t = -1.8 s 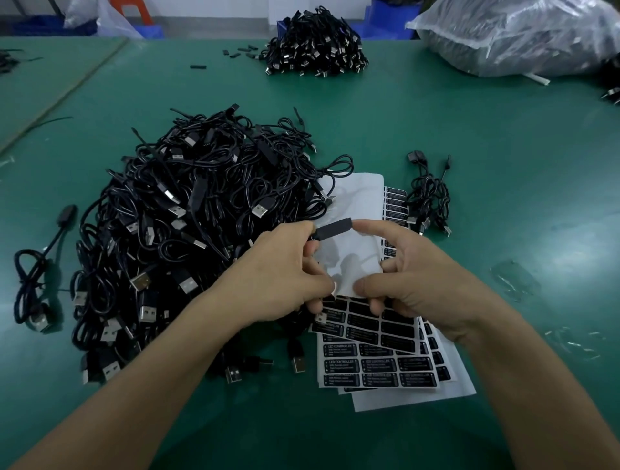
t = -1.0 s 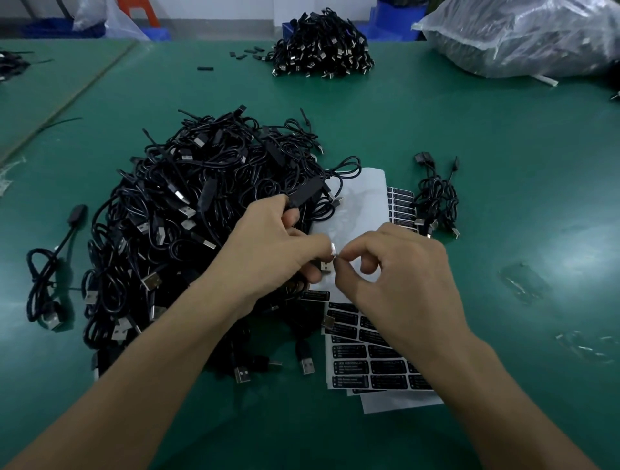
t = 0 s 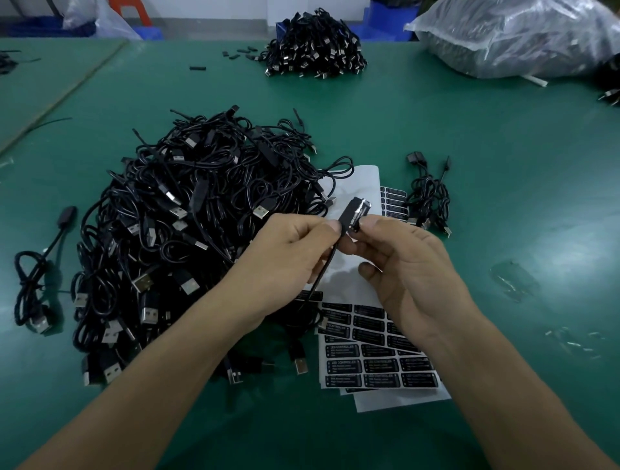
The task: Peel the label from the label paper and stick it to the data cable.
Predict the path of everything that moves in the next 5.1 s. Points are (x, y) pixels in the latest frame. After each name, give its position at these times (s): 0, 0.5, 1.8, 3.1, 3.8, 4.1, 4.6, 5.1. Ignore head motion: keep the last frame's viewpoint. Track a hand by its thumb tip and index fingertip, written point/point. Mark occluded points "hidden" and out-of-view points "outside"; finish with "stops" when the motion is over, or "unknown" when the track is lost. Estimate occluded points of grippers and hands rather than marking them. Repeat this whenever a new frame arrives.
black bundled USB cable: (310, 291) (325, 302) (325, 304) (330, 304) (330, 305) (332, 305) (337, 304) (324, 297)
small black label: (359, 214) (353, 217) (352, 223) (354, 225) (355, 223) (351, 223) (354, 220) (335, 220)
left hand: (333, 218)/(353, 251) (342, 239)/(350, 251) (351, 248)/(352, 252) (352, 253)/(351, 256) (346, 244)/(352, 254) (337, 242)/(346, 257) (352, 244)/(348, 263) (343, 243)/(325, 260)
right hand: (361, 225)/(350, 225) (351, 225)/(352, 228) (353, 228)/(354, 236) (355, 232)/(357, 236) (354, 234)/(358, 236) (350, 236)/(381, 232) (346, 224)/(345, 237) (356, 210)/(334, 256)

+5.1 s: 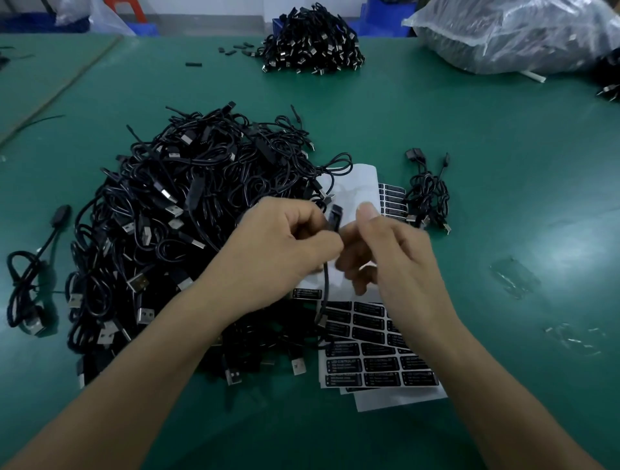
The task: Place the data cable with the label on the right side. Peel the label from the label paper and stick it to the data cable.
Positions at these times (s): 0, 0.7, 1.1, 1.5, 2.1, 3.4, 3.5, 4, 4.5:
black bundled USB cable: (325, 296) (335, 256) (447, 180) (442, 184) (432, 190) stops
black bundled USB cable: hidden hidden hidden hidden (325, 127) (305, 230) (306, 230) (304, 237) (235, 344)
left hand: (343, 241)/(324, 258) (204, 119)/(254, 150) (257, 166)/(267, 175) (247, 166)/(258, 174) (316, 203)/(324, 190) (304, 225)/(307, 257) (305, 226)/(298, 258) (316, 289)/(293, 259) (316, 282)/(302, 263)
right hand: (356, 208)/(334, 254) (326, 247)/(325, 222) (446, 169)/(447, 151) (377, 168)/(376, 156) (329, 132)/(319, 135) (352, 242)/(370, 209) (342, 245)/(361, 208) (349, 264)/(346, 211) (336, 283)/(331, 213)

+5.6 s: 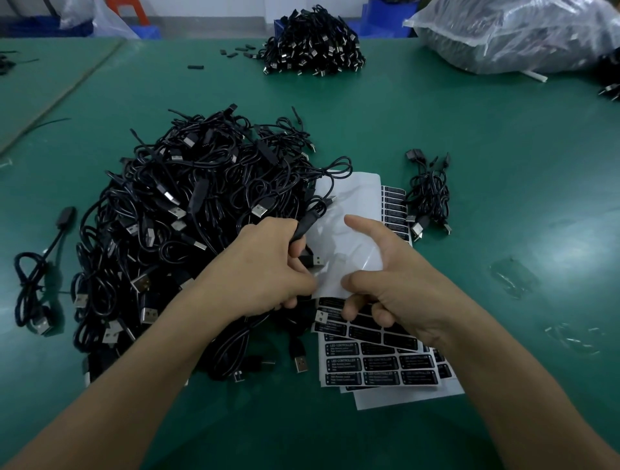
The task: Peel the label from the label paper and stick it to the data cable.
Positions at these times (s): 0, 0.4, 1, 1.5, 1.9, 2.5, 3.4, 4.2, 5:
black bundled USB cable: (237, 339) (235, 298) (246, 315) (261, 310) (278, 302) (311, 316) stops
small black label: hidden (319, 252) (323, 249) (337, 233) (358, 212) (355, 213) (350, 214) (341, 214) (349, 218)
left hand: (304, 279)/(289, 255) (307, 235)/(266, 211) (317, 241)/(276, 222) (312, 200)/(302, 235) (316, 213)/(340, 216) (349, 238)/(335, 236) (339, 243)/(331, 227) (333, 224)/(340, 231) (339, 230)/(346, 237)
right hand: (346, 279)/(343, 212) (333, 299)/(349, 214) (319, 259)/(330, 255) (342, 241)/(342, 251) (358, 219)/(360, 220) (361, 221)/(353, 218) (353, 222)/(348, 223) (349, 220)/(351, 220) (349, 224)/(347, 238)

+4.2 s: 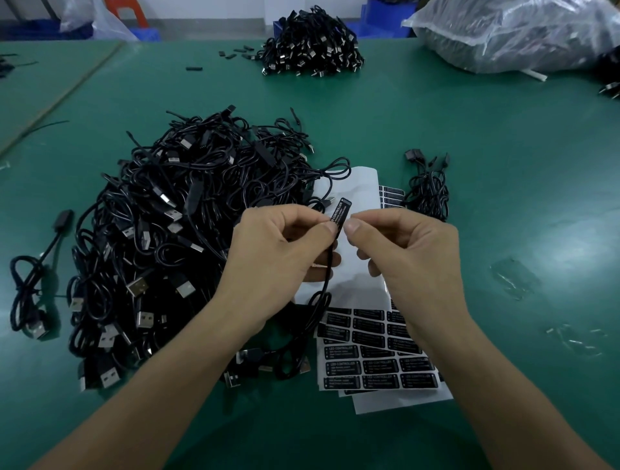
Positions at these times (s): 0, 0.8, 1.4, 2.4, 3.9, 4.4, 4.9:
small black label: (339, 215) (347, 219) (364, 208) (348, 223) stops
left hand: (331, 226)/(338, 233) (337, 231)/(344, 239) (341, 248)/(329, 207) (347, 251)/(344, 235) (346, 251)/(341, 233) (349, 252)/(342, 233) (352, 255)/(345, 238)
right hand: (348, 221)/(349, 221) (347, 225)/(345, 240) (364, 216)/(362, 241) (350, 225)/(348, 240) stops

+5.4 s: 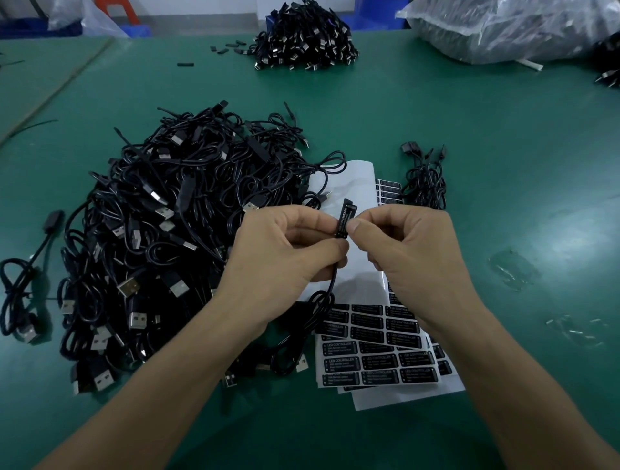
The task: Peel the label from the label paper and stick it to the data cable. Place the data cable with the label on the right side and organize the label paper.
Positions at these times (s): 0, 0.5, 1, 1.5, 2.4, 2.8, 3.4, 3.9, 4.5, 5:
black bundled USB cable: (313, 310) (313, 311) (312, 312) (310, 315) (346, 213) (435, 162) (420, 180) (419, 171) (430, 177) (430, 177)
white label backing sheet: (347, 236) (347, 236) (347, 236) (347, 236) (347, 236) (347, 236) (347, 236) (347, 236) (350, 232) (420, 221)
stack of black label sheets: (365, 315) (365, 315) (365, 315) (365, 315) (365, 315) (365, 315) (365, 315) (365, 315) (398, 288) (375, 285)
left hand: (345, 247)/(341, 235) (345, 245)/(344, 235) (334, 237)/(339, 238) (345, 234)/(346, 248) (215, 128)/(254, 158) (374, 287)/(355, 258) (394, 307)/(356, 258) (382, 302)/(340, 297) (413, 334)/(368, 326) (431, 386)/(392, 292)
right hand: (347, 222)/(347, 239) (346, 222)/(347, 235) (341, 219)/(360, 215) (351, 210)/(353, 244) (342, 227)/(348, 223) (437, 162)/(444, 182) (430, 181)/(425, 161) (411, 170)/(419, 187) (368, 238)/(383, 253) (442, 236)/(425, 242)

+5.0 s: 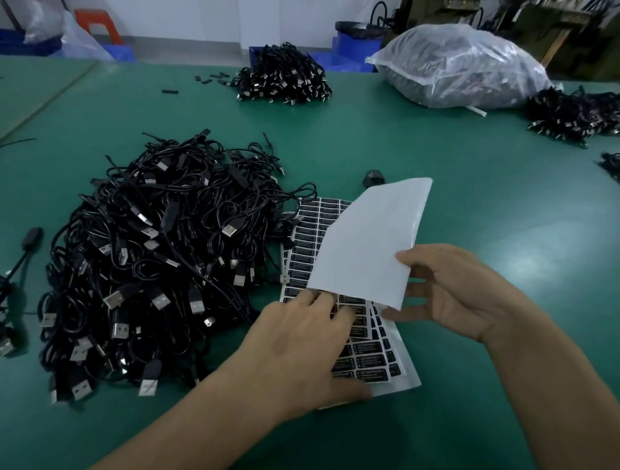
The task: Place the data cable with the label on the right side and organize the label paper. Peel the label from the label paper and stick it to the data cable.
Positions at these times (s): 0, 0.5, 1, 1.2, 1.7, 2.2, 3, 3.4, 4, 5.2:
white label backing sheet: (370, 244) (362, 255) (360, 239) (397, 256) (409, 329) (339, 308) (370, 318) stops
stack of black label sheets: (337, 298) (334, 301) (324, 275) (315, 242) (302, 214) (314, 222) (323, 276) (322, 278) (322, 283) (320, 283)
left hand: (380, 384)/(352, 305) (378, 361)/(350, 305) (354, 332)/(347, 279) (330, 290)/(328, 255) (271, 237)/(273, 221) (308, 257)/(308, 238) (383, 352)/(352, 310) (382, 356)/(337, 320) (255, 228)/(234, 213) (272, 248)/(269, 265)
right hand: (393, 257)/(379, 261) (387, 271)/(366, 271) (389, 253)/(365, 253) (424, 265)/(415, 270) (450, 334)/(478, 326) (360, 310)/(392, 343) (341, 263)/(356, 254) (342, 260)/(354, 248) (334, 249)/(344, 248) (337, 239)/(336, 221)

